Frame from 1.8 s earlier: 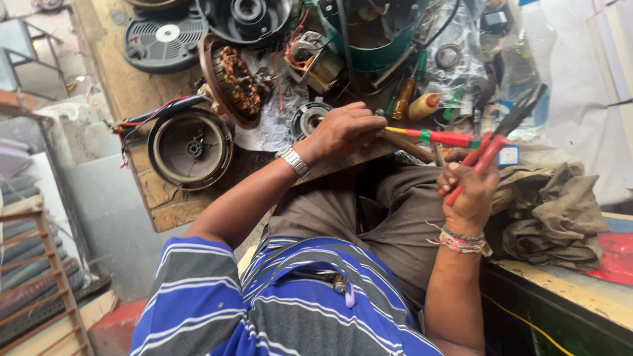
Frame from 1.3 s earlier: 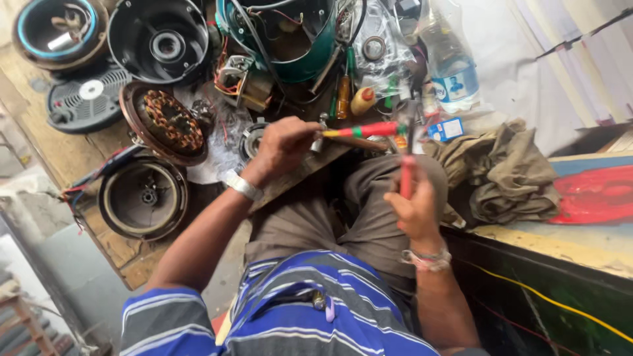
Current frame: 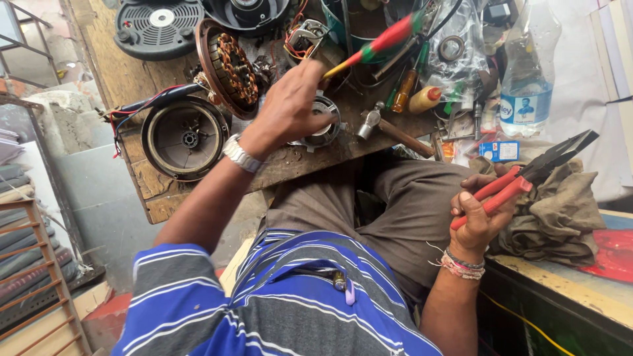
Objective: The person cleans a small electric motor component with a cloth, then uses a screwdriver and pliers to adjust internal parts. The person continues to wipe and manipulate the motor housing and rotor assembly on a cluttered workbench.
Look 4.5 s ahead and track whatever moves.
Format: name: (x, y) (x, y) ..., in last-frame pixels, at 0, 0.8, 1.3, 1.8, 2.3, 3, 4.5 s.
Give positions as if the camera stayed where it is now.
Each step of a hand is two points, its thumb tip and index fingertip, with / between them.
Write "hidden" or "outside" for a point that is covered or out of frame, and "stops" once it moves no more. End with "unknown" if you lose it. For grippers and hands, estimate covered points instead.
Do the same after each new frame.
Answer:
red and green screwdriver: (348, 63) (327, 97) (324, 90) (402, 145) (393, 138) (399, 131) (323, 145)
red-handled pliers: (522, 178) (516, 178) (514, 180) (515, 178) (518, 197) (484, 177) (391, 88)
silver cylindrical motor housing: (321, 121) (318, 127) (312, 114) (300, 113) stops
left hand: (331, 117)/(320, 85) (316, 136)/(299, 100) (321, 127)/(296, 111) (376, 146)/(381, 131) (370, 137)/(375, 124) (375, 134)/(373, 124) (301, 141)/(310, 131)
right hand: (465, 194)/(499, 166) (461, 194)/(495, 167) (460, 195)/(496, 168) (459, 195)/(494, 167) (469, 210)/(510, 177) (433, 201)/(466, 172) (371, 123)/(410, 88)

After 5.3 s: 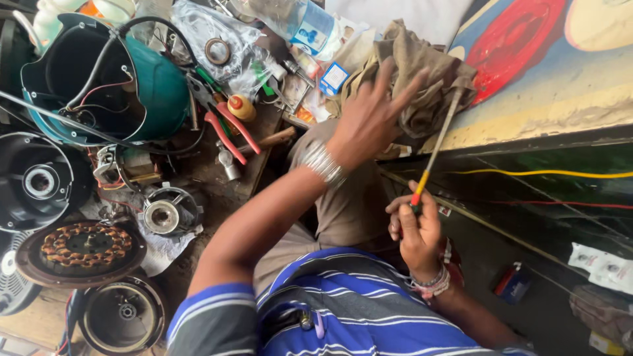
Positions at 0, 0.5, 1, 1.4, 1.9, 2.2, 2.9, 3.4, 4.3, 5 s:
red and green screwdriver: (423, 183) (365, 169) (383, 147) (255, 139) (183, 129) (183, 129) (183, 129) (183, 129) (213, 154) (206, 168)
large crumpled khaki cloth: (420, 81) (386, 93) (381, 68) (385, 83) stops
left hand: (386, 121)/(414, 75) (355, 84)/(355, 54) (399, 94)/(391, 64) (261, 207)/(248, 189) (236, 228)/(228, 229) (251, 231)/(226, 214) (260, 224)/(235, 204) (225, 158)/(200, 146) (198, 218)/(118, 237) (199, 212)/(118, 221)
right hand: (405, 207)/(410, 183) (363, 187)/(369, 162) (381, 189)/(384, 156) (269, 162)/(259, 142) (245, 179)/(233, 159) (309, 66)/(216, 97) (249, 190)/(237, 179) (240, 183)/(234, 173) (184, 179)/(179, 177) (175, 191)/(169, 186)

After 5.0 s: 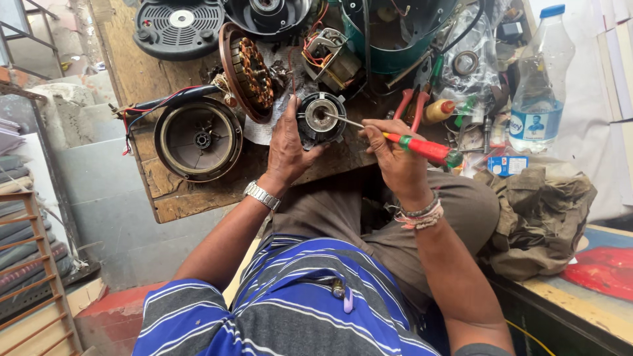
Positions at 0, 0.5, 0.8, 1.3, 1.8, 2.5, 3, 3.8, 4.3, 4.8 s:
red and green screwdriver: (394, 137) (397, 142) (399, 150) (398, 150) (407, 150) (429, 158) (442, 168) (390, 168) (473, 162) (409, 103)
small dirty rag: hidden hidden hidden hidden hidden hidden (314, 81) (324, 107) (323, 100) (318, 102)
left hand: (325, 147)/(291, 96) (325, 149)/(293, 98) (325, 149)/(293, 97) (325, 149)/(293, 98) (321, 154)/(287, 112) (289, 69)/(280, 65) (298, 98)/(300, 99) (319, 119)/(317, 124) (316, 119)/(316, 120) (311, 122)/(317, 114)
right hand: (368, 129)/(365, 121) (374, 134)/(371, 126) (376, 139)/(370, 132) (380, 140)/(374, 135) (385, 138)/(378, 132) (408, 136)/(403, 126) (416, 144)/(409, 134) (361, 149)/(357, 144) (446, 134)/(452, 124) (407, 71)/(412, 45)

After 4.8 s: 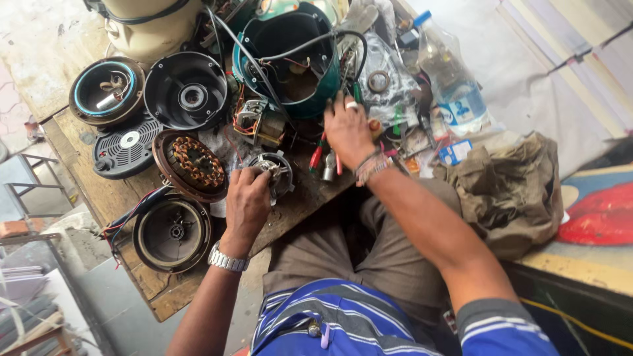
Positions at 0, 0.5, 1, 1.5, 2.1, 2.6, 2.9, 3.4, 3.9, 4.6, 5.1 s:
silver cylindrical motor housing: (275, 174) (262, 184) (262, 189) (266, 172) (278, 181) (275, 180) (279, 177) (268, 175) (270, 175) (270, 173) (267, 179)
small dirty rag: (267, 167) (262, 184) (263, 186) (285, 159) (283, 173) (282, 167) (287, 169) (291, 154) (286, 152) (273, 165) (272, 174)
left hand: (265, 185)/(269, 177) (276, 209)/(233, 178) (283, 207)/(255, 175) (280, 195)/(254, 154) (287, 207)/(272, 162) (278, 205)/(274, 156) (282, 203)/(278, 156) (281, 199)/(260, 162) (279, 199)/(261, 157) (278, 199)/(262, 155) (275, 203)/(266, 157)
right hand: (335, 121)/(330, 100) (275, 195)/(259, 182) (270, 194)/(268, 194) (296, 161)/(289, 148) (286, 178)/(282, 171) (297, 184)/(284, 176) (296, 177)/(289, 174) (300, 158)/(296, 150) (293, 153)/(291, 147) (280, 174)/(279, 156) (278, 184)/(271, 173)

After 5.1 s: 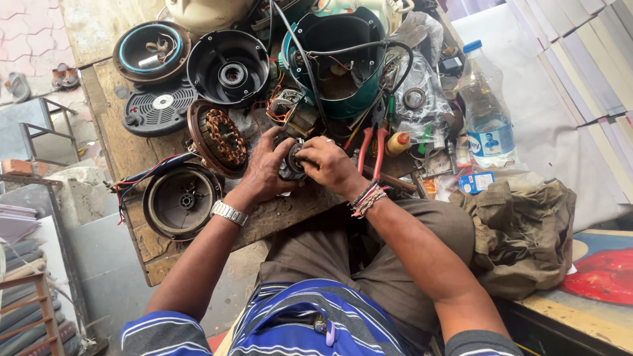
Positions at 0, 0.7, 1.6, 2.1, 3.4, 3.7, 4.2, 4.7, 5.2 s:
silver cylindrical motor housing: (293, 160) (299, 163) (295, 159) (294, 158) (303, 162) (300, 159) (301, 159) (304, 163) (289, 147)
small dirty rag: (299, 155) (304, 152) (334, 133) (310, 148) (324, 140) (319, 139) (310, 152) (314, 165) (339, 128)
left hand: (297, 185)/(295, 138) (303, 186)/(299, 142) (300, 184)/(291, 140) (301, 183)/(290, 139) (308, 186)/(300, 145) (304, 183)/(296, 140) (307, 187)/(304, 145) (309, 195)/(308, 151) (262, 125)/(276, 132)
right hand: (304, 166)/(298, 154) (309, 165)/(303, 157) (341, 137)/(339, 129) (320, 151)/(314, 141) (331, 147)/(330, 136) (321, 145)/(321, 133) (313, 162)/(314, 150) (314, 172)/(313, 165) (342, 132)/(345, 122)

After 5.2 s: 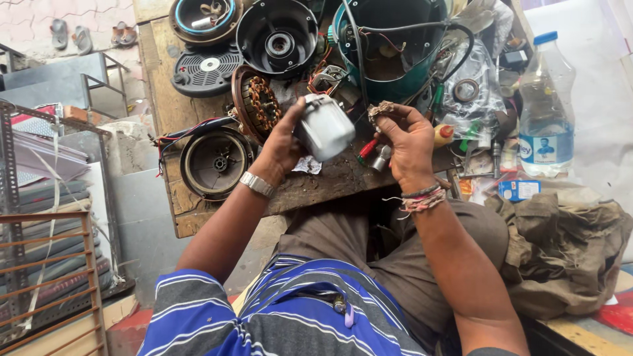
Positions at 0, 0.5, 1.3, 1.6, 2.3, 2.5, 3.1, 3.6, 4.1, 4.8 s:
silver cylindrical motor housing: (324, 127) (324, 120) (347, 133) (336, 115) (329, 134) (330, 137) (335, 140) (332, 139) (336, 140) (338, 142)
small dirty rag: (379, 112) (354, 124) hidden hidden (364, 121) (348, 128) (342, 136) (343, 138) (344, 140) hidden
left hand: (300, 100)/(312, 109) (289, 97)/(326, 104) (319, 117)/(337, 117) (298, 98)/(331, 104) (337, 162)/(321, 112) (337, 163)/(326, 116) (339, 166)/(335, 119) (337, 167)/(340, 121) (336, 168)/(339, 122) (338, 172)/(343, 125)
right hand: (382, 117)/(387, 107) (355, 141)/(356, 134) (345, 164)/(336, 144) (352, 153)/(345, 133) (373, 130)/(380, 117) (352, 135)/(358, 116) (344, 143)/(345, 133) (342, 146)/(343, 139) (348, 146)/(350, 134) (349, 150)/(345, 142)

